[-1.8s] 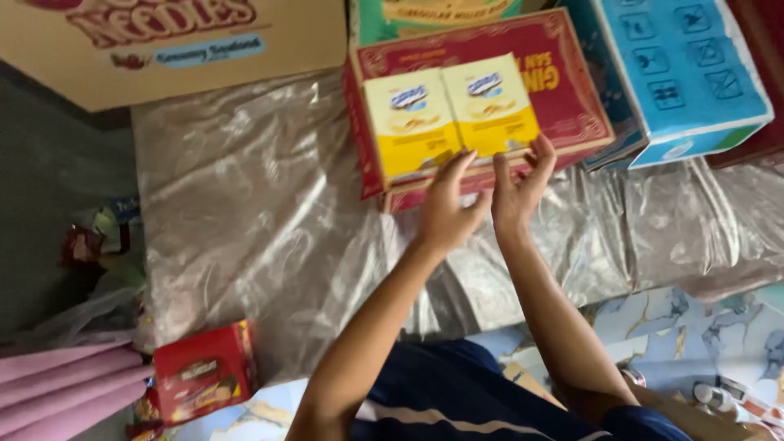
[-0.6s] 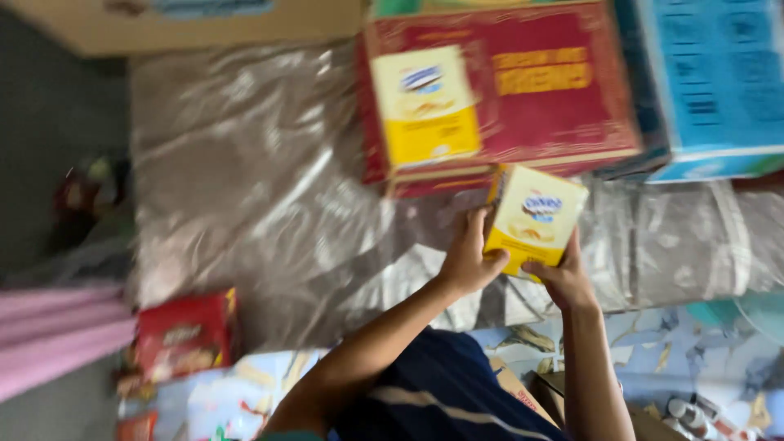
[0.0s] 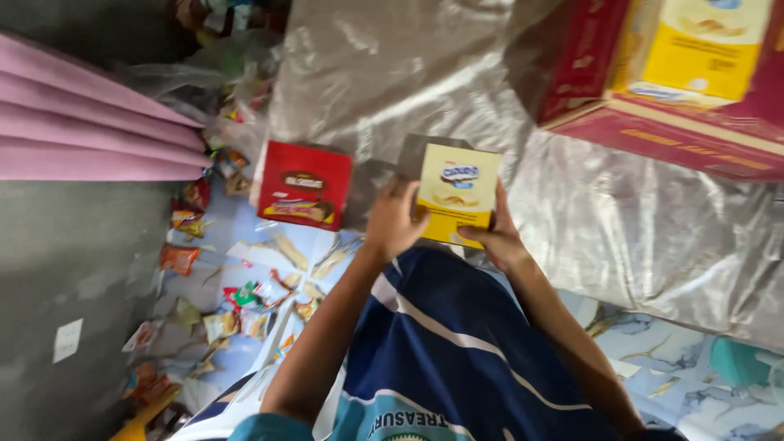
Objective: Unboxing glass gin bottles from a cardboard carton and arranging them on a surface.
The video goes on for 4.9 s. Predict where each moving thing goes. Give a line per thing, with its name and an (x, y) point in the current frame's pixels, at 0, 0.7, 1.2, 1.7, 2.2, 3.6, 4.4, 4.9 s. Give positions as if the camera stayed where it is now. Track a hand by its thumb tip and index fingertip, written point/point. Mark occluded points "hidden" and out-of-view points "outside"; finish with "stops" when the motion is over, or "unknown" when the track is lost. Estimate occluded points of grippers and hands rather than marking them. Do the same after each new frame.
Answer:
yellow Cloud 9 box: (457, 195) (397, 179) (405, 184) (399, 193) stops
yellow Cloud 9 box: (704, 43) (704, 43) (704, 43) (704, 43) (698, 29) (366, 96) (341, 111) (344, 117)
red Beng-Beng chocolate box: (305, 186) (324, 171) (333, 171) (317, 183) (317, 183) (308, 176) (341, 183) (336, 178)
left hand: (427, 212)/(418, 181) (326, 165)/(293, 130) (340, 164)/(311, 130) (418, 173)/(399, 128) (654, 68)/(628, 16) (348, 144)/(309, 118) (338, 156)/(284, 125) (337, 150)/(291, 121)
right hand: (463, 234)/(496, 176) (399, 216)/(429, 158) (405, 211)/(435, 170) (467, 193)/(496, 163) (708, 109)/(776, 94) (398, 111)/(401, 78) (359, 100)/(354, 84) (379, 149)/(402, 108)

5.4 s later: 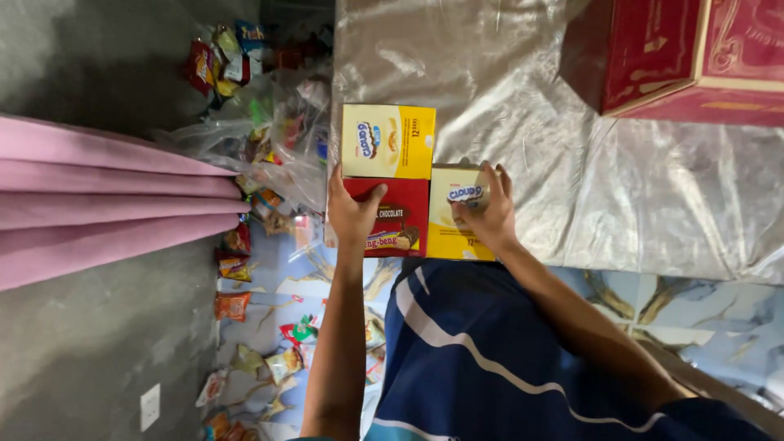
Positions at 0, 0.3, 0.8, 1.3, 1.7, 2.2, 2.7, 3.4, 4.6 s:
yellow Cloud 9 box: (463, 213) (462, 212) (433, 203) stops
red Beng-Beng chocolate box: (386, 217) (385, 216) (373, 206) stops
red Ginebra San Miguel carton: (698, 59) (698, 59) (698, 59) (698, 59) (718, 40) (705, 91) (694, 80) (710, 81) (709, 143)
left hand: (383, 184)/(338, 160) (384, 188)/(340, 162) (509, 188)/(497, 153) (591, 89)/(547, 78) (672, 2)/outside outside outside outside (638, 70)/(650, 44)
right hand: (455, 207)/(487, 164) (458, 207)/(489, 161) (605, 194)/(638, 172) outside outside outside outside outside outside

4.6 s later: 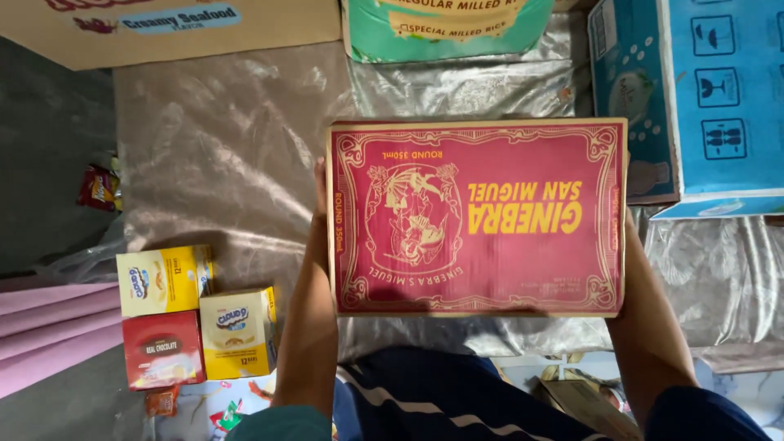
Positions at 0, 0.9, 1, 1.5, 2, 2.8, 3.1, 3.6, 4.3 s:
red Ginebra San Miguel carton: (478, 218) (472, 267) (468, 269) (456, 285) (463, 274) (456, 272) (451, 269) (456, 266) (451, 291)
left hand: (358, 184)/(347, 169) (305, 225)/(335, 221) (303, 220)/(335, 214) (304, 238)/(336, 225) (314, 232)/(338, 215) (312, 244)/(327, 214) (311, 245)/(326, 219) (313, 240)/(330, 205) (275, 257)/(298, 215)
right hand: (650, 257)/(607, 244) (585, 231)/(551, 221) (566, 234)/(536, 224) (593, 250)/(567, 232) (593, 260)/(597, 223) (530, 123)/(537, 91) (515, 125)/(532, 82) (523, 131)/(534, 107) (653, 179)/(618, 177)

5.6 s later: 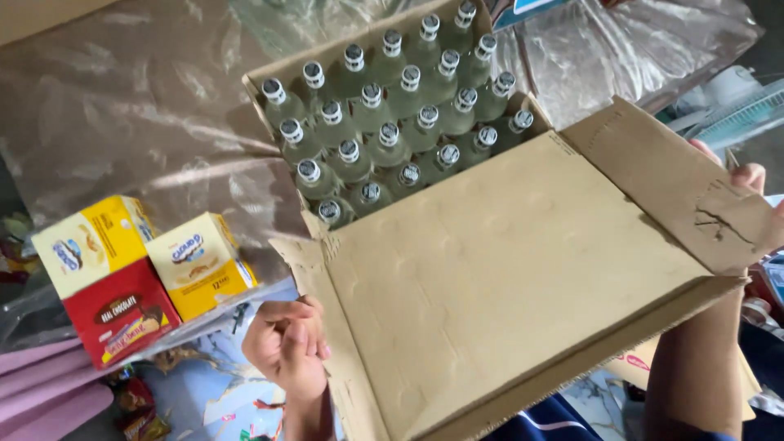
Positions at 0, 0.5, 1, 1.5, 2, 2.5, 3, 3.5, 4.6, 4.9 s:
red Ginebra San Miguel carton: (404, 141) (426, 122) (418, 110) (404, 109) (405, 118) (420, 120) stops
clear glass gin bottle: (281, 104) (281, 104) (281, 104) (281, 104) (281, 104) (281, 104) (281, 104) (281, 104) (304, 101) (278, 78)
clear glass gin bottle: (318, 89) (318, 89) (318, 89) (318, 89) (318, 89) (318, 89) (318, 89) (318, 89) (341, 79) (312, 52)
left hand: (293, 322)/(304, 314) (381, 302)/(339, 264) (364, 323)/(341, 289) (321, 304)/(317, 306) (313, 265)/(308, 268) (273, 186)/(265, 186) (330, 161)/(316, 152) (300, 106)/(283, 96) (301, 94)/(278, 81) (269, 58)/(250, 46)
right hand: (783, 197)/(734, 180) (749, 225)/(685, 172) (636, 217)/(616, 185) (574, 199)/(576, 195) (559, 163)/(568, 151) (563, 113)/(574, 88) (405, 110)/(402, 91) (380, 120)/(373, 99) (318, 71)/(320, 50) (280, 19)/outside

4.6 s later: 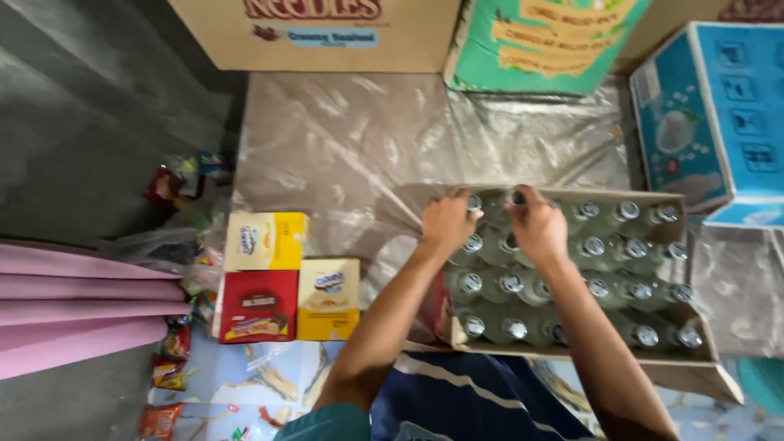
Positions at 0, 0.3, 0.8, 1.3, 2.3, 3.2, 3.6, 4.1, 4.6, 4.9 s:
clear glass gin bottle: (470, 211) (470, 195) (385, 140) (312, 127) (281, 84) (284, 63) stops
clear glass gin bottle: (512, 209) (514, 195) (431, 134) (346, 126) (310, 81) (314, 62) stops
clear glass gin bottle: (552, 213) (552, 213) (552, 213) (552, 213) (552, 213) (552, 213) (552, 213) (552, 213) (539, 195) (548, 195)
clear glass gin bottle: (579, 219) (579, 219) (579, 219) (579, 219) (579, 219) (579, 219) (579, 219) (579, 219) (577, 198) (589, 195)
left hand: (479, 213)/(466, 193) (486, 192)/(473, 173) (391, 120)/(374, 101) (315, 117)/(304, 102) (281, 69)/(264, 47) (396, 147)/(392, 133) (519, 209)/(516, 190) (563, 211)/(554, 174) (552, 202)/(539, 187) (560, 194)/(552, 174)
right hand: (507, 206)/(517, 191) (520, 178)/(529, 157) (427, 110)/(431, 86) (334, 108)/(339, 95) (295, 61)/(300, 42) (453, 177)/(452, 162) (583, 219)/(592, 206) (594, 210)/(616, 180) (583, 196)/(592, 182) (592, 190)/(603, 176)

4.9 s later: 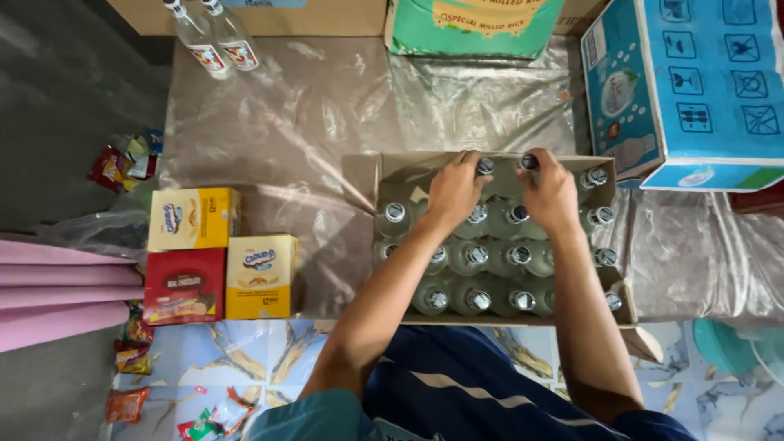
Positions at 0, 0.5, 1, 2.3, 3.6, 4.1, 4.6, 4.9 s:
clear glass gin bottle: (480, 178) (443, 148) (281, 137) (215, 95) (220, 68) stops
clear glass gin bottle: (523, 175) (486, 155) (332, 132) (249, 91) (252, 65) stops
clear glass gin bottle: (586, 184) (586, 184) (586, 184) (586, 184) (586, 184) (586, 184) (598, 174) (593, 177)
left hand: (488, 177)/(480, 156) (445, 142)/(432, 111) (265, 120)/(250, 98) (206, 84)/(194, 66) (395, 179)/(391, 155) (561, 210)/(568, 185) (573, 182)/(569, 158) (573, 178)/(566, 160)
right hand: (520, 170)/(530, 155) (484, 128)/(494, 106) (303, 113)/(307, 91) (223, 79)/(231, 62) (428, 195)/(429, 181) (602, 209)/(619, 190) (611, 180)/(630, 156) (600, 180)/(618, 162)

